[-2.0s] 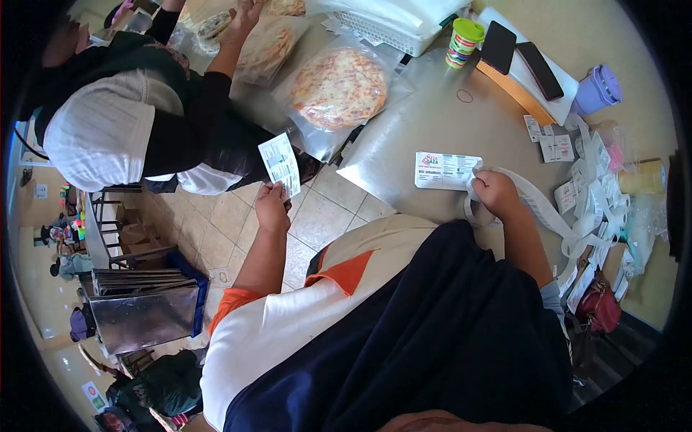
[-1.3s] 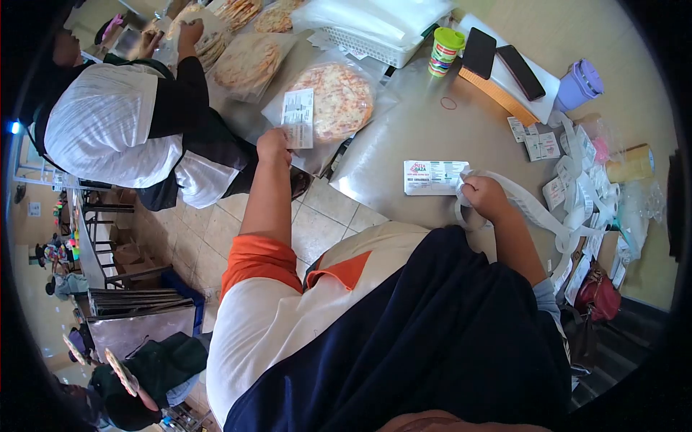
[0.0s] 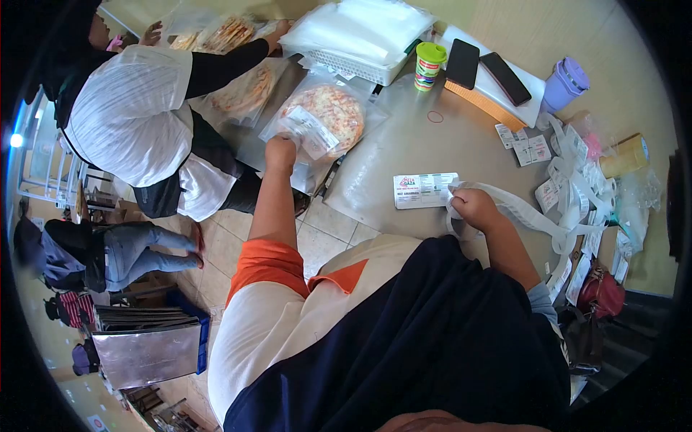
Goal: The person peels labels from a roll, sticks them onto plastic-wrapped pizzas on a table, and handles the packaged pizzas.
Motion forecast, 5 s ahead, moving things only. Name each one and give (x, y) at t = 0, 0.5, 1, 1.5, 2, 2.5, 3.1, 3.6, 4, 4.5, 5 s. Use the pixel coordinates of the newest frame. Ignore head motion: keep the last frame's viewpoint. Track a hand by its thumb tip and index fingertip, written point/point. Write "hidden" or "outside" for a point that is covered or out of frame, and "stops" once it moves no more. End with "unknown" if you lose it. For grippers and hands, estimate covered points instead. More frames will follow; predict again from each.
long white sticker strip: (476, 187) (479, 187) (483, 190) (489, 183) (477, 185) (479, 187) (470, 202) (472, 192) (474, 191) stops
printed pizza label: (309, 132) (314, 138) (402, 126) (420, 123) stops
plastic-wrapped pizza: (322, 121) (324, 124) (413, 130) (436, 130) stops
left hand: (301, 133)/(292, 140) (285, 116)/(289, 117) (406, 61)/(409, 66) (409, 141)/(391, 139) (402, 217)/(395, 177) (451, 203)/(447, 189) (447, 209)/(449, 202) (419, 201)/(412, 197) (417, 201)/(400, 188) (405, 188)/(398, 178) (391, 142)/(387, 136)
right hand: (455, 200)/(453, 200) (456, 200)/(456, 202) (454, 205)/(456, 206) (462, 195)/(463, 197) (456, 200)/(457, 205) (467, 199)/(461, 205) (468, 199)/(463, 212) (445, 209)/(451, 212) (448, 210)/(450, 213) (452, 212)/(455, 213) (444, 213)/(447, 214)

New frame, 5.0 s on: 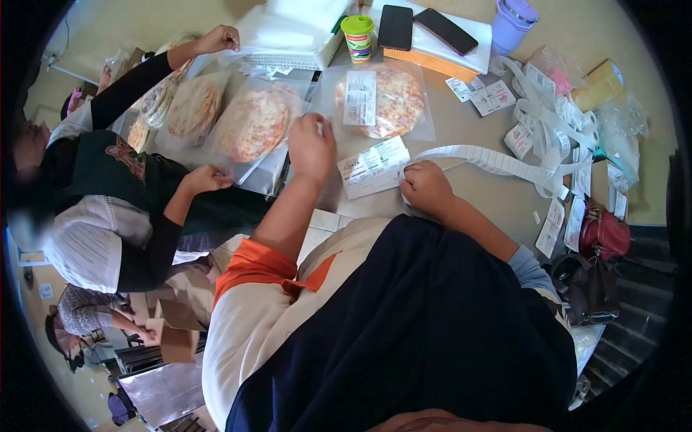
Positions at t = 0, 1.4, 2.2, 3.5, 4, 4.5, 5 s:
long white sticker strip: (435, 152) (438, 149) (440, 148) (429, 150) (416, 157) (411, 158) (416, 161)
printed pizza label: (360, 97) (355, 99) (352, 97) (382, 94) stops
printed pizza label: (373, 163) (373, 163) (373, 163) (376, 162) (307, 141) (222, 200) (232, 143)
left hand: (328, 125)/(323, 120) (337, 106)/(333, 106) (343, 97)/(348, 94) (349, 154)/(340, 146) (281, 156)/(281, 146) (228, 220)/(228, 219) (224, 160)/(226, 162)

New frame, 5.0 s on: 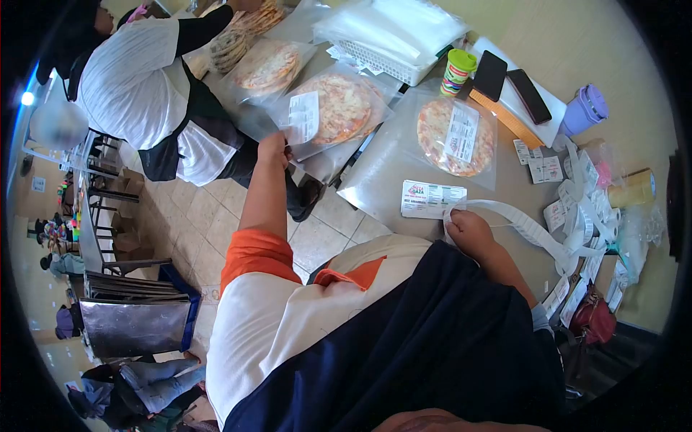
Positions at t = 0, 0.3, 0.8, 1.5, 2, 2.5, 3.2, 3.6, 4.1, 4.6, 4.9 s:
long white sticker strip: (476, 204) (476, 205) (482, 203) (516, 197) (508, 199) (506, 195) (492, 197) stops
printed pizza label: (303, 118) (321, 105) (318, 91) (454, 124) stops
plastic-wrapped pizza: (331, 109) (332, 109) (320, 96) (462, 133) (457, 135) stops
printed pizza label: (434, 200) (434, 200) (434, 200) (434, 200) (434, 200) (434, 200) (434, 200) (434, 200) (434, 200) (435, 192) (441, 183)
left hand: (287, 131)/(288, 134) (292, 118)/(300, 120) (331, 32)/(332, 38) (430, 99)/(424, 91) (448, 133)/(430, 107) (487, 212)/(493, 198) (457, 194)/(452, 187) (435, 205)/(428, 201) (426, 201)/(418, 177) (418, 186)/(413, 180) (414, 174)/(416, 168)
right hand: (449, 225)/(454, 226) (451, 227)/(454, 229) (449, 224)/(453, 227) (503, 225)/(497, 232) (497, 215)/(489, 218) (496, 204)/(487, 211) (491, 202)/(480, 214) (461, 210)/(464, 220) (460, 211)/(464, 219) (465, 210)/(466, 218) (461, 214)/(463, 222)

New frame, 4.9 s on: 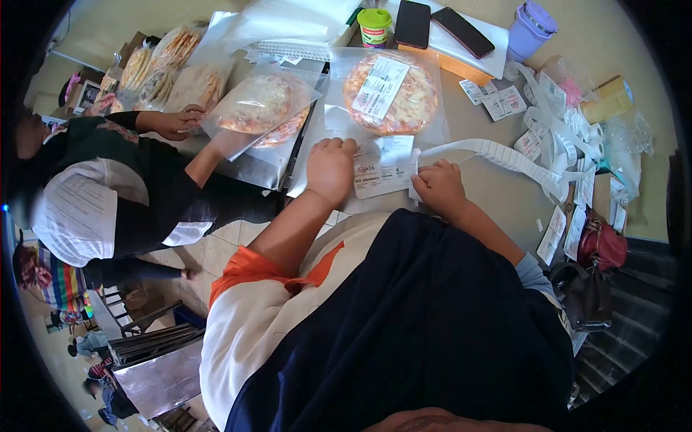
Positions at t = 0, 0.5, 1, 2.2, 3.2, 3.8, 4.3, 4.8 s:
long white sticker strip: (443, 148) (438, 149) (439, 150) (441, 151) (471, 155) (448, 150) (442, 148) (436, 143)
printed pizza label: (387, 152) (233, 178) (210, 153) (245, 110) (418, 87) stops
plastic-wrapped pizza: (259, 104) (259, 104) (259, 104) (257, 107) (398, 89) (389, 91) stops
left hand: (350, 154)/(351, 147) (237, 201)/(240, 201) (205, 160)/(207, 159) (213, 128)/(220, 131) (340, 61)/(326, 52) (432, 179)/(429, 153) (428, 177)/(429, 164) (394, 159)/(386, 156)
right hand: (415, 179)/(423, 185) (415, 177)/(423, 182) (415, 178)/(423, 183) (417, 178)/(424, 184) (449, 174)/(447, 187) (457, 144)/(440, 153) (441, 158)/(435, 173) (434, 156)/(436, 171)

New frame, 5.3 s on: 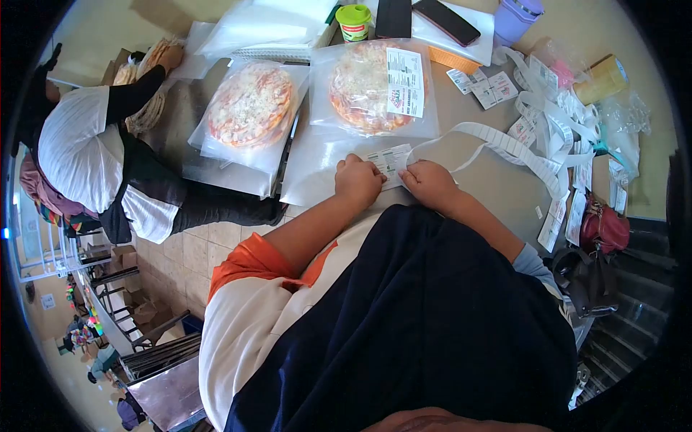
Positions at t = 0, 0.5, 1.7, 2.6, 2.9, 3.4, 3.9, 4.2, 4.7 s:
long white sticker strip: (430, 143) (433, 143) (434, 143) (435, 145) (432, 146) (433, 145) (418, 142) (413, 146) (420, 155)
printed pizza label: (387, 167) (387, 167) (386, 156) (196, 186) (214, 174) (232, 114) stops
left hand: (384, 178)/(373, 174) (364, 178)/(351, 150) (364, 175)/(361, 169) (207, 200)/(211, 205) (219, 191)/(221, 195) (220, 134)/(225, 130) (223, 139)/(219, 139) (380, 176)/(378, 163) (398, 184)/(395, 173)
right hand: (403, 173)/(411, 180) (402, 178)/(411, 181) (409, 172)/(415, 176) (392, 186)/(399, 184) (393, 187)/(400, 185) (395, 186)/(402, 185) (404, 161)/(407, 169) (419, 142)/(410, 157) (427, 150)/(425, 172)

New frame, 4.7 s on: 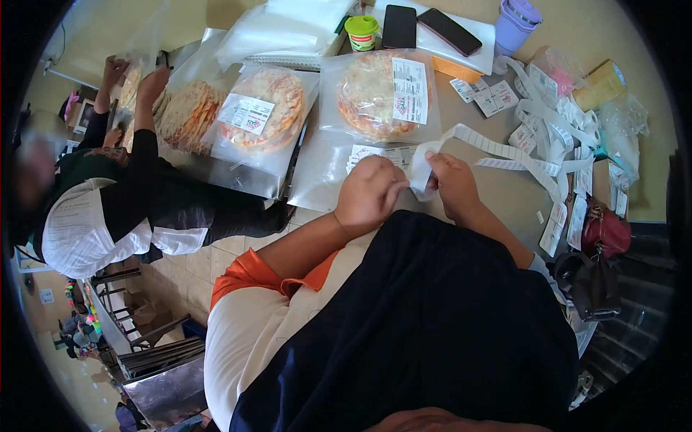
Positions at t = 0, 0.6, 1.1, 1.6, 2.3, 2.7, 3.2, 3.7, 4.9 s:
long white sticker strip: (424, 158) (428, 143) (430, 141) (437, 146) (458, 159) (464, 157) (455, 158) (446, 163) (433, 155)
printed pizza label: (245, 113) (245, 113) (245, 113) (245, 113) hidden hidden (361, 83) stops
plastic-wrapped pizza: (263, 107) (263, 107) (263, 107) (263, 107) (211, 81) (365, 18) (385, 93) stops
printed pizza label: (381, 158) (381, 158) (381, 158) (381, 158) (381, 158) (381, 158) (381, 158) (393, 166) (347, 167)
left hand: (403, 185)/(400, 174) (393, 170)/(386, 167) (385, 168)/(369, 161) (268, 160)/(262, 145) (140, 33)/(144, 28) outside (330, 124)/(330, 113) (375, 188)/(378, 172) (321, 179)/(321, 170)
right hand: (431, 153)/(429, 175) (420, 165)/(424, 176) (420, 168)/(427, 178) (434, 161)/(437, 174) (459, 160)/(457, 174) (464, 163)/(460, 173) (455, 162)/(453, 171) (442, 169)/(443, 179) (433, 163)/(431, 172)

